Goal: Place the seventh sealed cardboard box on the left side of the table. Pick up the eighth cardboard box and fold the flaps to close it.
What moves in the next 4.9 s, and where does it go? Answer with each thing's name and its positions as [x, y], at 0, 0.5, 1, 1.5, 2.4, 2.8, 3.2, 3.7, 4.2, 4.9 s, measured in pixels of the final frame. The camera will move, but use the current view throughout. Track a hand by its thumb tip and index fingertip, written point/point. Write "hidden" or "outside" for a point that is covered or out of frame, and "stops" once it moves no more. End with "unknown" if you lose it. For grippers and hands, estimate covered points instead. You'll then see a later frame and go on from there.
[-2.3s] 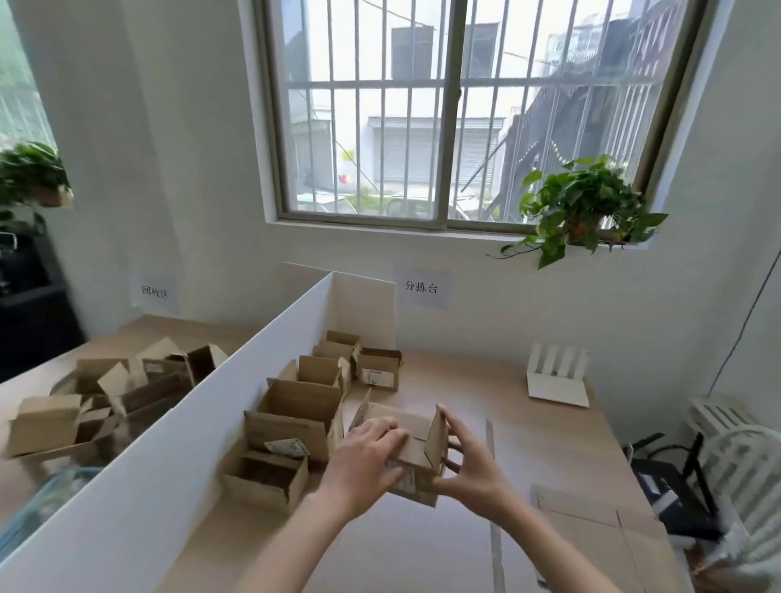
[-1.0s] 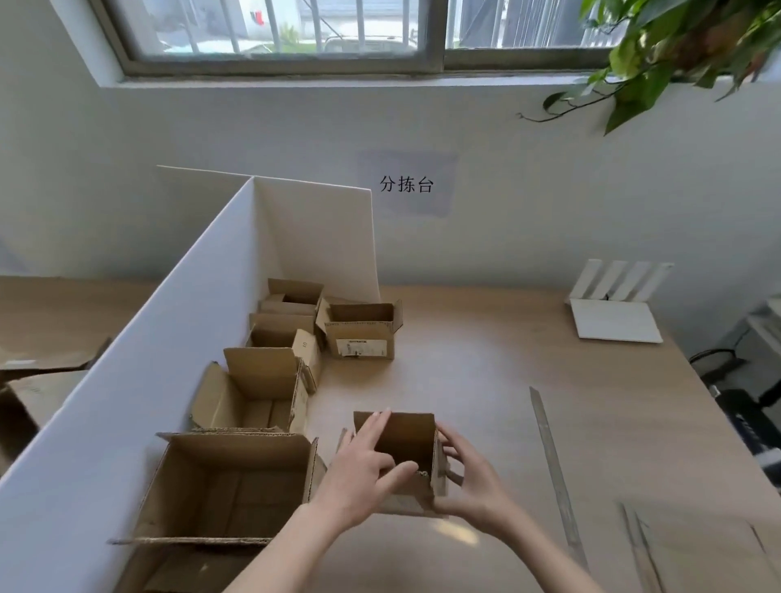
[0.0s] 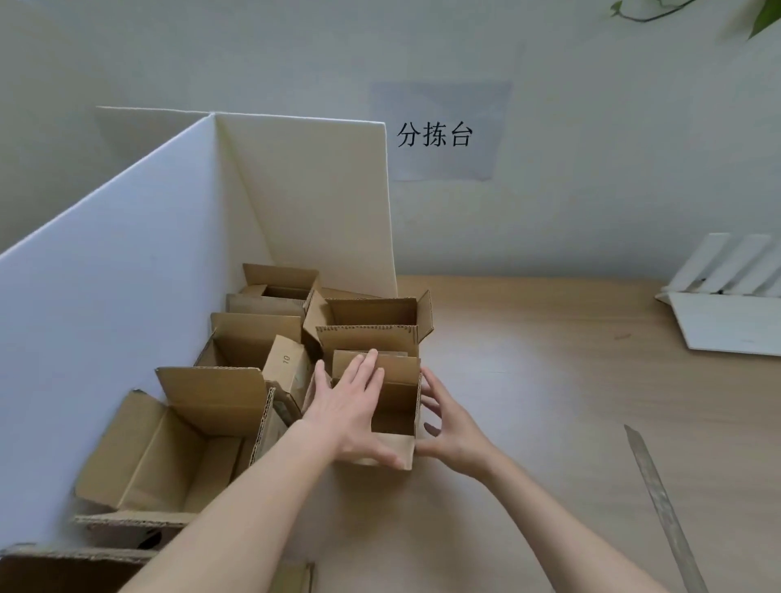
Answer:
small cardboard box with white label: [378, 410] [375, 397] [362, 399] stops
left hand: [407, 457]/[381, 360] [405, 436]/[378, 351] [491, 468]/[451, 374] outside unknown
right hand: [399, 448]/[415, 367] [421, 437]/[435, 362] [548, 471]/[554, 381] outside unknown

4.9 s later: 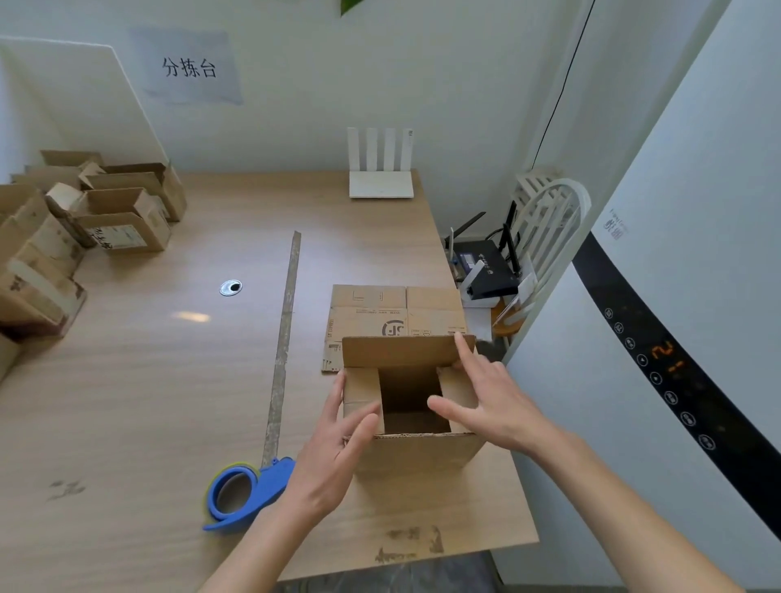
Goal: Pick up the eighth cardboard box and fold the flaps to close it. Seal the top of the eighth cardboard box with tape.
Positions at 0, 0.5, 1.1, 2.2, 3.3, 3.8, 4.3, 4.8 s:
medium cardboard box with torn flaps: [409, 403] [407, 412] [408, 423] [405, 434] [395, 449] [382, 451] [385, 446] [401, 471]
blue tape dispenser: [249, 494] [249, 494] [249, 494] [249, 494] [249, 494] [266, 485] [265, 427] [404, 414]
left hand: [374, 413]/[382, 392] [374, 411]/[329, 341] [410, 447]/[379, 374] [393, 464]/[379, 380] [389, 472]/[377, 389] [282, 505]/[249, 474] [277, 436]/[255, 410] [423, 391]/[404, 389]
right hand: [427, 397]/[456, 328] [452, 401]/[477, 335] [430, 407]/[429, 374] [421, 461]/[419, 381] [404, 441]/[411, 386] [411, 426]/[414, 383] [406, 433]/[414, 403] [455, 420]/[432, 393]

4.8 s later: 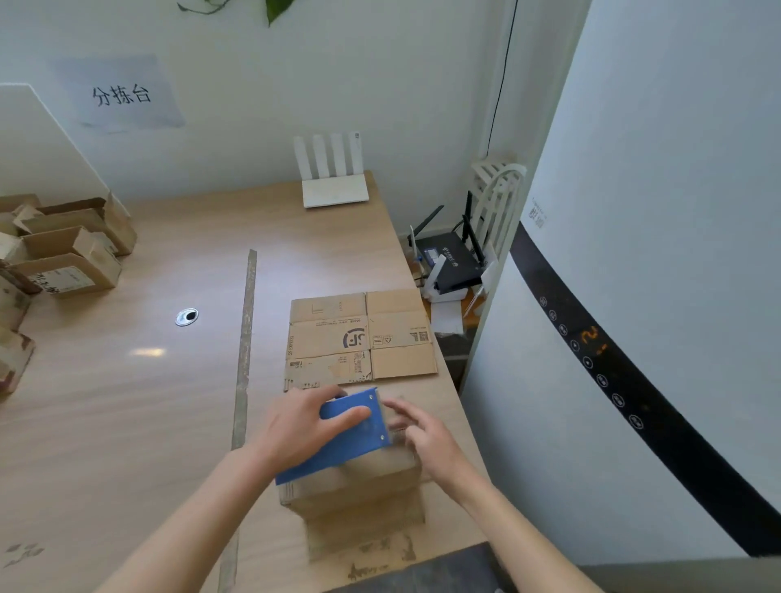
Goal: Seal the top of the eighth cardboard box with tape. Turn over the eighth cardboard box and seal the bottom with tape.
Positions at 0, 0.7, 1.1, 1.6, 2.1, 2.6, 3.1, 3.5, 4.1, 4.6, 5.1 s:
medium cardboard box with torn flaps: [354, 487] [354, 487] [354, 487] [354, 487] [346, 466] [340, 465] [337, 468] [332, 468] [317, 496] [299, 491] [305, 491]
blue tape dispenser: [336, 437] [359, 439] [364, 435] [370, 435] [212, 479] [213, 486] [199, 494] [186, 507] [186, 507] [195, 494] [191, 490]
left hand: [364, 405]/[349, 405] [386, 414]/[374, 402] [396, 414]/[380, 399] [391, 417]/[383, 404] [245, 449]/[238, 451] [246, 467]/[218, 468] [225, 510]/[212, 462] [295, 470]/[265, 440] [273, 463]/[261, 443] [229, 505]/[199, 467] [202, 481]/[197, 454]
right hand: [405, 428]/[381, 403] [419, 419]/[415, 416] [413, 422]/[411, 418] [406, 421]/[409, 421] [401, 423]/[406, 421] [398, 423]/[401, 425] [395, 423]/[400, 405] [394, 423]/[399, 406] [350, 537]/[359, 458] [319, 544]/[323, 484] [299, 545]/[322, 483]

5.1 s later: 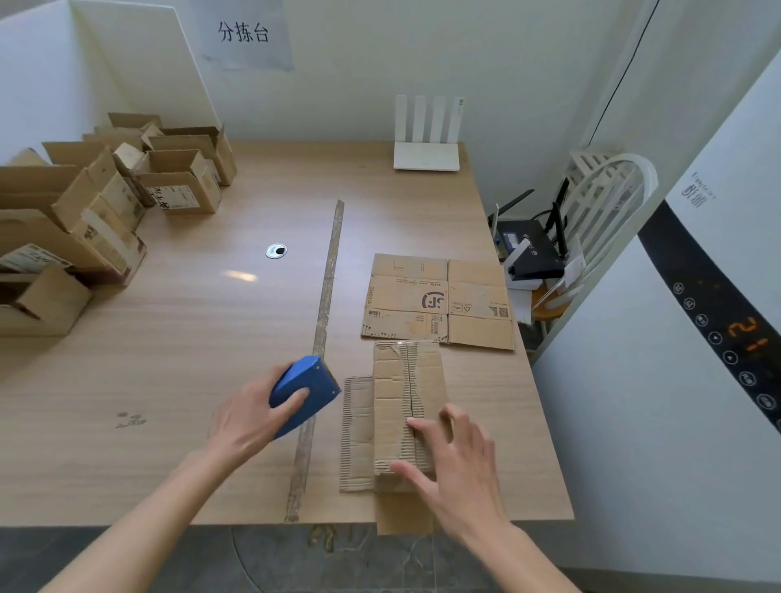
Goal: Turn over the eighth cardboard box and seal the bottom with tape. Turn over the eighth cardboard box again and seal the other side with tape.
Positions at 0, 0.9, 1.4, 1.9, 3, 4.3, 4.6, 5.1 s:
medium cardboard box with torn flaps: [405, 418] [427, 431] [427, 431] [427, 431] [396, 408] [413, 414] [401, 416] [383, 422]
blue tape dispenser: [297, 394] [357, 389] [315, 458] [316, 462] [321, 454] [277, 440] [277, 440] [294, 438]
left hand: [300, 391]/[296, 367] [381, 376]/[381, 352] [353, 431]/[345, 415] [354, 440]/[341, 417] [343, 431]/[313, 430] [419, 440]/[378, 391] [385, 452]/[368, 398] [293, 440]/[285, 410]
right hand: [395, 464]/[409, 419] [416, 374]/[415, 378] [508, 443]/[509, 445] [484, 463]/[487, 467] [355, 452]/[442, 393] [421, 420]/[419, 382] [418, 412]/[408, 375] [405, 417]/[408, 372]

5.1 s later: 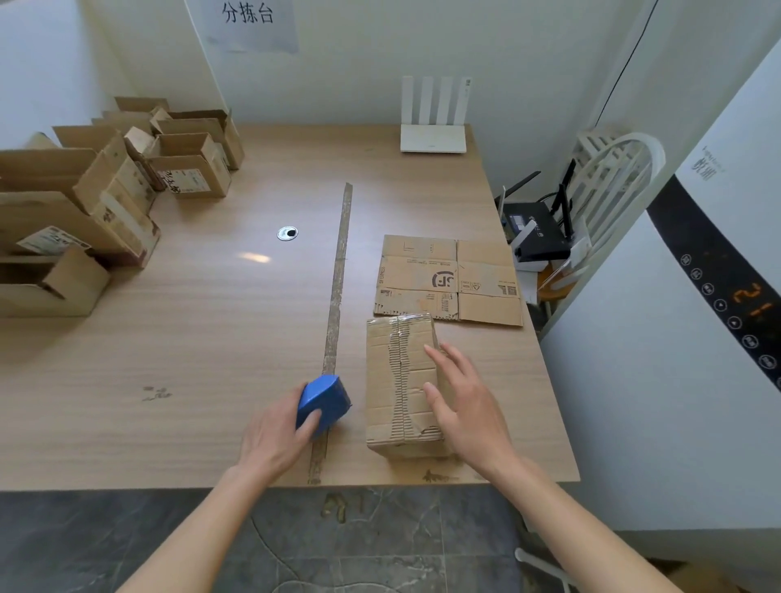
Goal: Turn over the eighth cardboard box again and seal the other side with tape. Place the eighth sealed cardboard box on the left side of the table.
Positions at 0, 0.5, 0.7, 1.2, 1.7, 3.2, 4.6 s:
medium cardboard box with torn flaps: [405, 385] [403, 398] [403, 398] [403, 398] [403, 398] [432, 372] [421, 236]
blue tape dispenser: [317, 405] [306, 370] [314, 373] [284, 447] [310, 445] [354, 425] [265, 396]
left hand: [315, 408]/[306, 381] [320, 372]/[318, 331] [339, 369]/[334, 328] [318, 421]/[310, 409] [340, 422]/[328, 413] [379, 418]/[359, 397] [409, 339]/[377, 246]
right hand: [424, 383]/[427, 342] [360, 352]/[348, 351] [376, 347]/[371, 349] [455, 420]/[452, 421] [460, 425]/[458, 424] [400, 418]/[466, 369] [455, 228]/[462, 250]

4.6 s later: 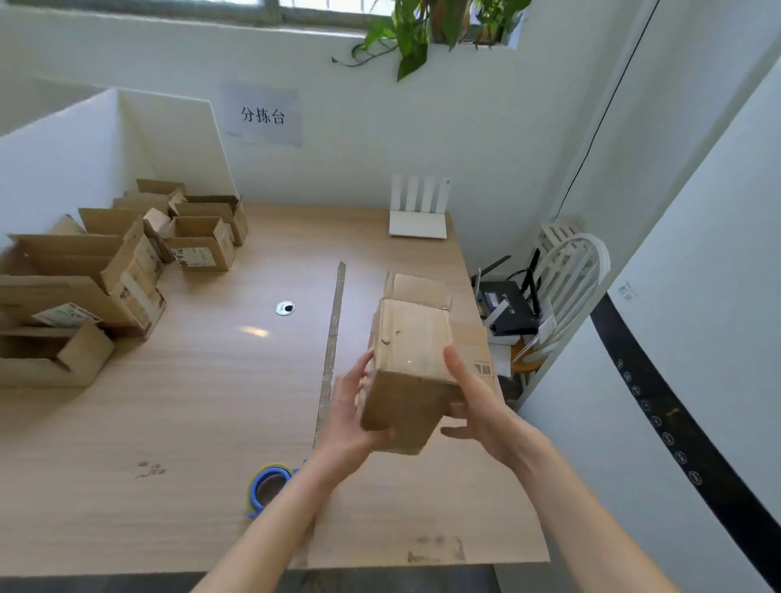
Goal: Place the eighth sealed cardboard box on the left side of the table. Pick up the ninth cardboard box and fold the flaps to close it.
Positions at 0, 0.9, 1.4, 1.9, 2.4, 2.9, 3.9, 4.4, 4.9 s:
medium cardboard box with torn flaps: [410, 367] [159, 290] [142, 275] [201, 264] [200, 273] stops
flattened cardboard box with SF logo: [473, 361] [473, 361] [473, 361] [473, 361] [473, 361] [473, 361] [426, 314] [447, 325] [452, 351]
left hand: [397, 435]/[374, 355] [120, 333]/[30, 266] [110, 296]/[80, 231] [149, 282]/[153, 269] [131, 291]/[150, 273] [183, 251]/[182, 242] [402, 343]/[384, 314] [416, 355]/[371, 335] [384, 356]/[359, 325]
right hand: [435, 354]/[441, 360] [189, 319]/[242, 176] [149, 299]/[177, 205] [215, 271]/[217, 216] [217, 276]/[210, 231] [211, 262]/[217, 218] [445, 361]/[482, 337] [452, 360]/[494, 342] [487, 370]/[525, 345]

